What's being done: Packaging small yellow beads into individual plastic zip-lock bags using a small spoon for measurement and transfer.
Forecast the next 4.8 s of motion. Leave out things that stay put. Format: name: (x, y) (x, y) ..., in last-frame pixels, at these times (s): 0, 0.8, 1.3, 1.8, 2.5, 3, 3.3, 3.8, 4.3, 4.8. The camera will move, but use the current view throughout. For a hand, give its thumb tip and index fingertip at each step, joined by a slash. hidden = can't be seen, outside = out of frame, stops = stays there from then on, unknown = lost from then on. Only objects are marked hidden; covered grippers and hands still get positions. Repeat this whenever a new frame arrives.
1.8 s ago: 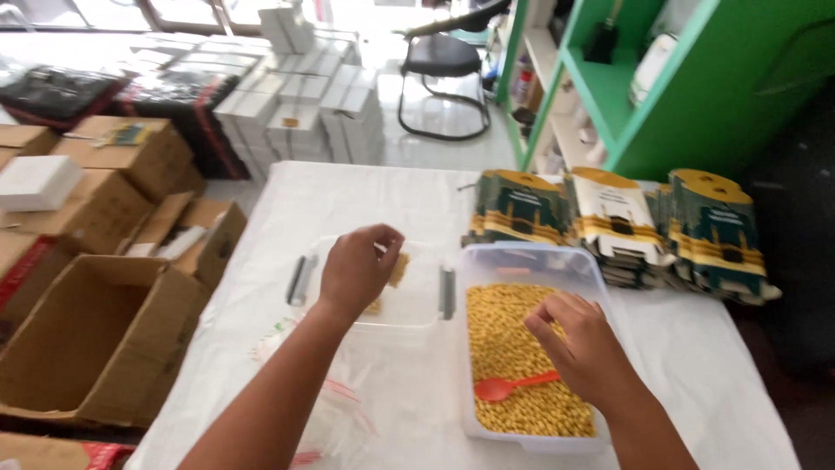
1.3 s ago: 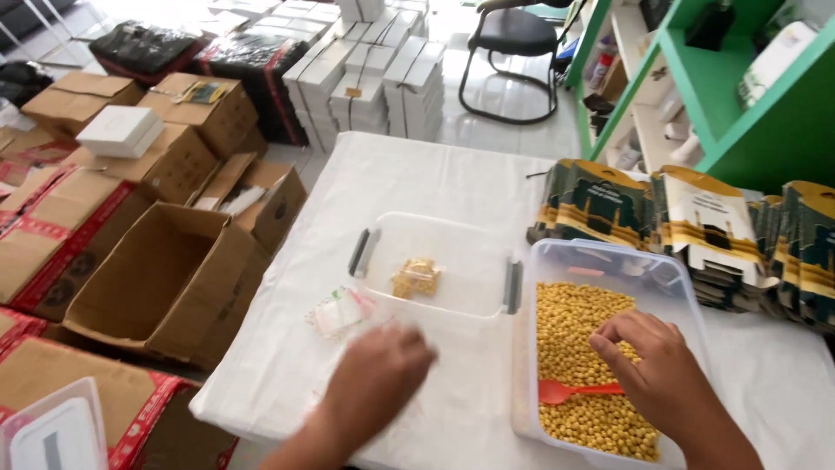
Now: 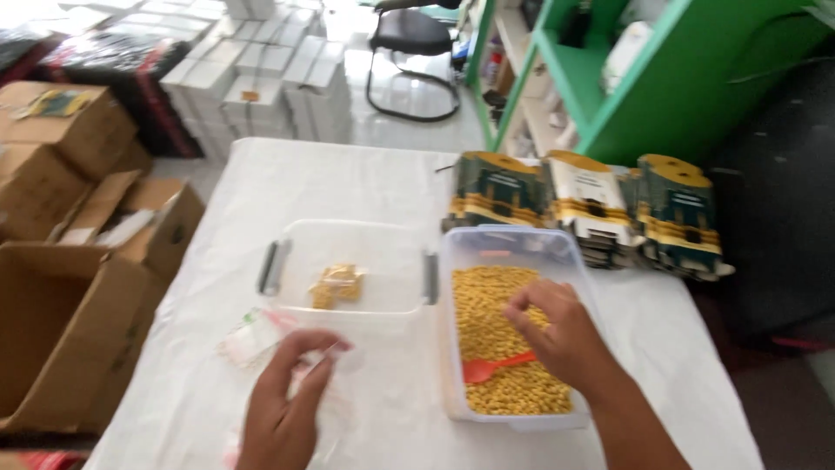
red plastic spoon: (493, 366) (493, 366) (493, 366) (493, 366) (493, 366) (493, 366) (493, 366) (500, 366) (511, 353) (546, 310)
small clear zip-lock bag: (337, 356) (532, 277) (544, 268) (538, 284) (537, 286) (536, 297) (535, 300) (519, 264) (523, 264) (523, 284)
left hand: (326, 357)/(344, 348) (522, 259)/(527, 251) (556, 290)/(543, 286) (538, 289)/(539, 294) (538, 302)/(555, 266) (546, 308)/(553, 280) (545, 314)/(551, 289) (545, 272)/(531, 257) (546, 270)/(535, 249) (540, 293)/(534, 272)
right hand: (508, 308)/(515, 319) (551, 285)/(541, 278) (542, 287)/(545, 297) (534, 292)/(544, 313) (541, 286)/(547, 309) (542, 290)/(545, 306) (538, 292)/(549, 312) (524, 360)/(523, 371) (519, 363)/(518, 365) (546, 316)/(552, 313)

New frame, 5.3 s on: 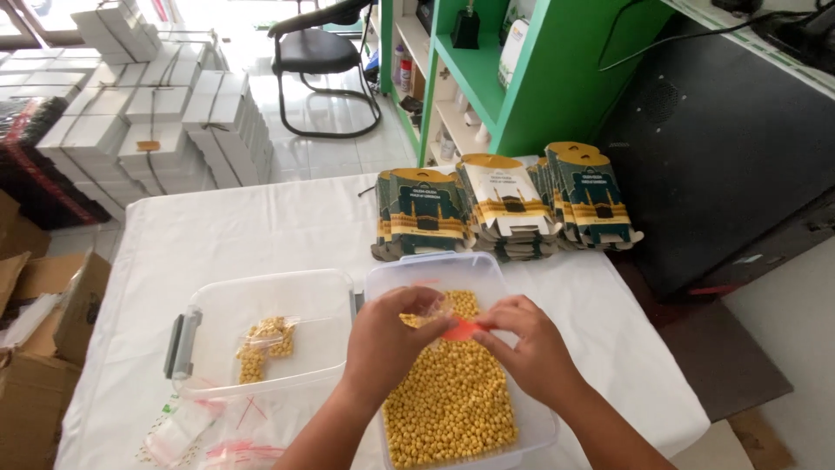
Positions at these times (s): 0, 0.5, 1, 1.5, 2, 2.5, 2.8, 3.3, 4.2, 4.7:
red plastic spoon: (475, 326) (431, 338) (461, 351) (492, 289) (475, 337) (447, 395) (484, 332) (487, 296) (454, 403) (483, 345)
small clear zip-lock bag: (437, 312) (421, 302) (423, 303) (433, 321) (428, 315) (428, 313) (430, 319) (436, 327) (430, 312) (433, 313)
left hand: (457, 320)/(439, 301) (439, 308)/(430, 284) (437, 304)/(427, 283) (450, 324)/(445, 304) (439, 318)/(434, 294) (440, 319)/(435, 295) (442, 326)/(438, 301) (447, 334)/(442, 310) (443, 317)/(434, 298) (443, 321)/(436, 299)
right hand: (473, 333)/(469, 326) (432, 336)/(435, 341) (464, 348)/(469, 358) (497, 279)/(499, 295) (492, 324)/(492, 334) (453, 385)/(447, 391) (492, 321)/(485, 327) (492, 287)/(494, 295) (451, 390)/(471, 405) (490, 339)/(485, 343)

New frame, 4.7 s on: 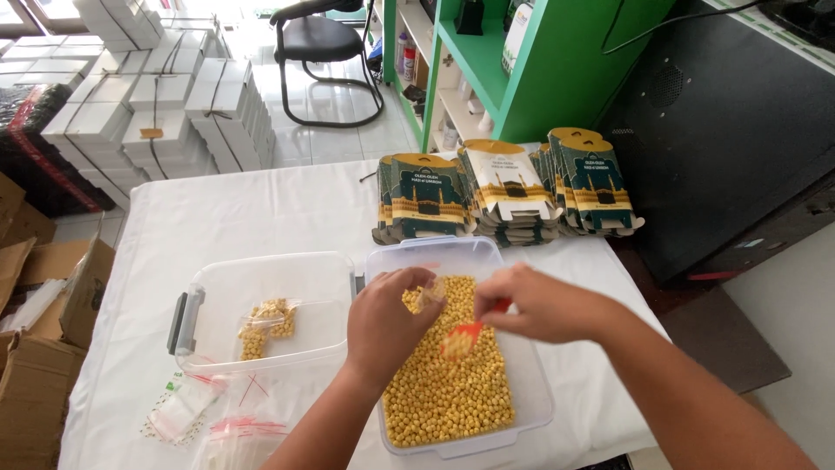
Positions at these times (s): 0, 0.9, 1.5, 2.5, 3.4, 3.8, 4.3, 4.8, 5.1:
red plastic spoon: (478, 325) (482, 327) (444, 380) stops
small clear zip-lock bag: (429, 294) (433, 297) (440, 297) (438, 300) (438, 299) (372, 274) (299, 322) stops
left hand: (439, 301)/(432, 280) (438, 306)/(429, 287) (447, 297)/(430, 289) (432, 292)/(436, 292) (431, 286)/(429, 291) (364, 270)/(344, 240) (263, 323)/(263, 330) outside outside
right hand: (485, 318)/(480, 323) (500, 322)/(491, 325) (432, 317)/(443, 316) (443, 293)/(449, 292) (454, 284)/(453, 296) (445, 291)/(452, 288) (450, 300)/(457, 305) stops

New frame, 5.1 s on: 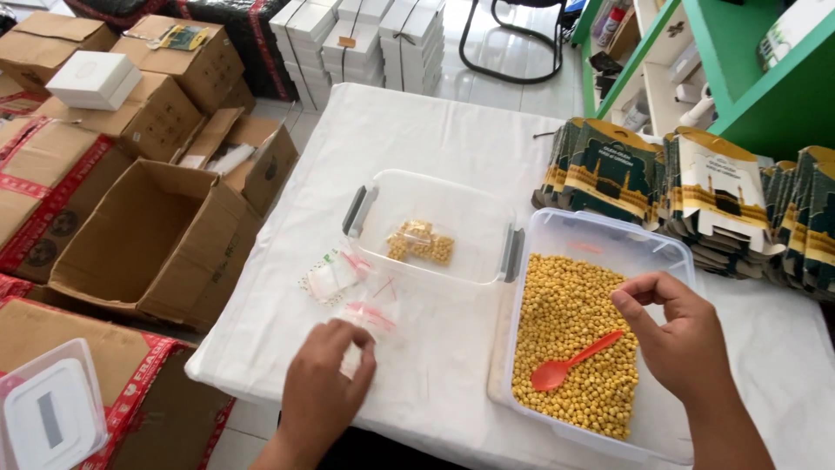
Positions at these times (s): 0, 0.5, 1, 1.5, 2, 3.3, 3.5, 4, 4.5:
red plastic spoon: (569, 364) (569, 364) (569, 364) (569, 364) (569, 364) (569, 364) (569, 364) (569, 364) (577, 386)
small clear zip-lock bag: (369, 352) (581, 316) (623, 268) (632, 283) (628, 289) (618, 295) (616, 296) (610, 276) (611, 282)
left hand: (368, 347)/(367, 350) (572, 293)/(579, 304) (600, 244)/(605, 222) (636, 307)/(652, 266) (628, 303)/(619, 303) (620, 311)/(638, 277) (620, 313)/(637, 285) (624, 287)/(623, 257) (631, 296)/(631, 269)
right hand: (618, 295)/(618, 300) (618, 306)/(596, 289) (638, 288)/(651, 268) (635, 291)/(658, 266) (633, 291)/(658, 265) (625, 289)/(623, 305) (622, 293)/(626, 309) (627, 333)/(611, 333) (585, 388)/(591, 387)

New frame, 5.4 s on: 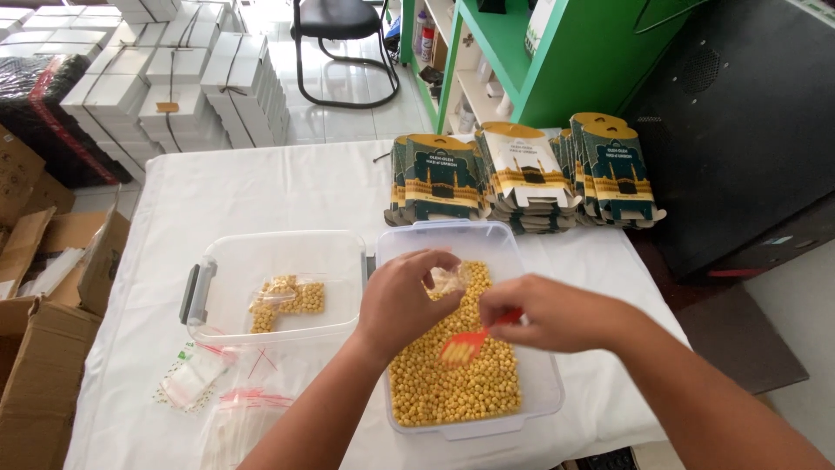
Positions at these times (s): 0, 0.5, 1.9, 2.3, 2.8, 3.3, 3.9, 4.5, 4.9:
red plastic spoon: (481, 336) (508, 268) (498, 311) (506, 267) (509, 265) (447, 378) (506, 299) (502, 267) (484, 325)
right hand: (492, 329)/(483, 333) (517, 260)/(521, 268) (510, 310)/(509, 318) (514, 259)/(525, 270) (525, 260)/(538, 275) (456, 367)/(469, 375) (518, 296)/(523, 304) (516, 261)/(527, 274) (503, 320)/(506, 324)

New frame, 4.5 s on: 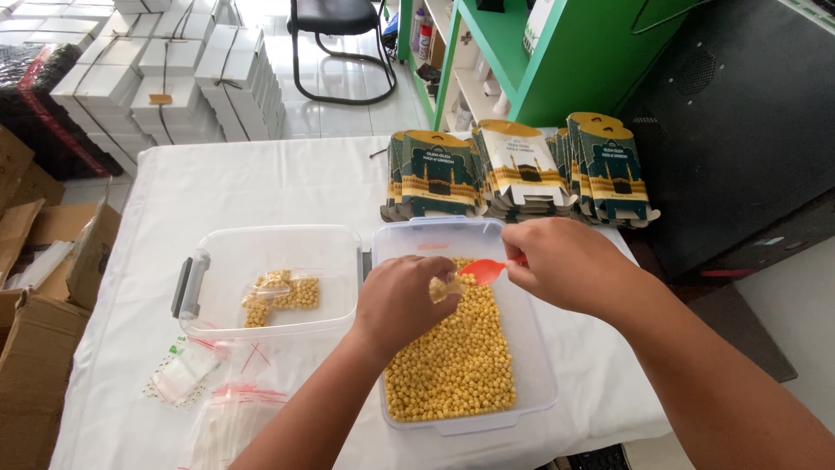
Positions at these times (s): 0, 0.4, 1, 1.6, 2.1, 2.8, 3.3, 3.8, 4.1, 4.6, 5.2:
red plastic spoon: (502, 265) (482, 323) (461, 365) (508, 268) (492, 283) (452, 372) stops
small clear zip-lock bag: (444, 287) (441, 277) (444, 274) (445, 285) (443, 275) (450, 269) (453, 274) (456, 278) (454, 279) (454, 283) (439, 272)
left hand: (457, 299)/(450, 270) (456, 285)/(446, 261) (454, 283)/(446, 262) (458, 294)/(453, 269) (460, 286)/(445, 266) (459, 263)/(442, 259) (444, 260)/(447, 257) (447, 261)/(448, 263) (448, 268)/(449, 267) (448, 271)/(448, 274) (436, 257)/(435, 255)
right hand: (515, 259)/(526, 273) (501, 318)/(504, 322) (474, 361)/(476, 363) (518, 261)/(531, 272) (512, 287)/(520, 294) (439, 292)/(440, 277) (467, 265)/(467, 265) (469, 263)/(470, 271) (462, 267)/(462, 273) (456, 272)/(457, 279) (452, 270)/(455, 262)

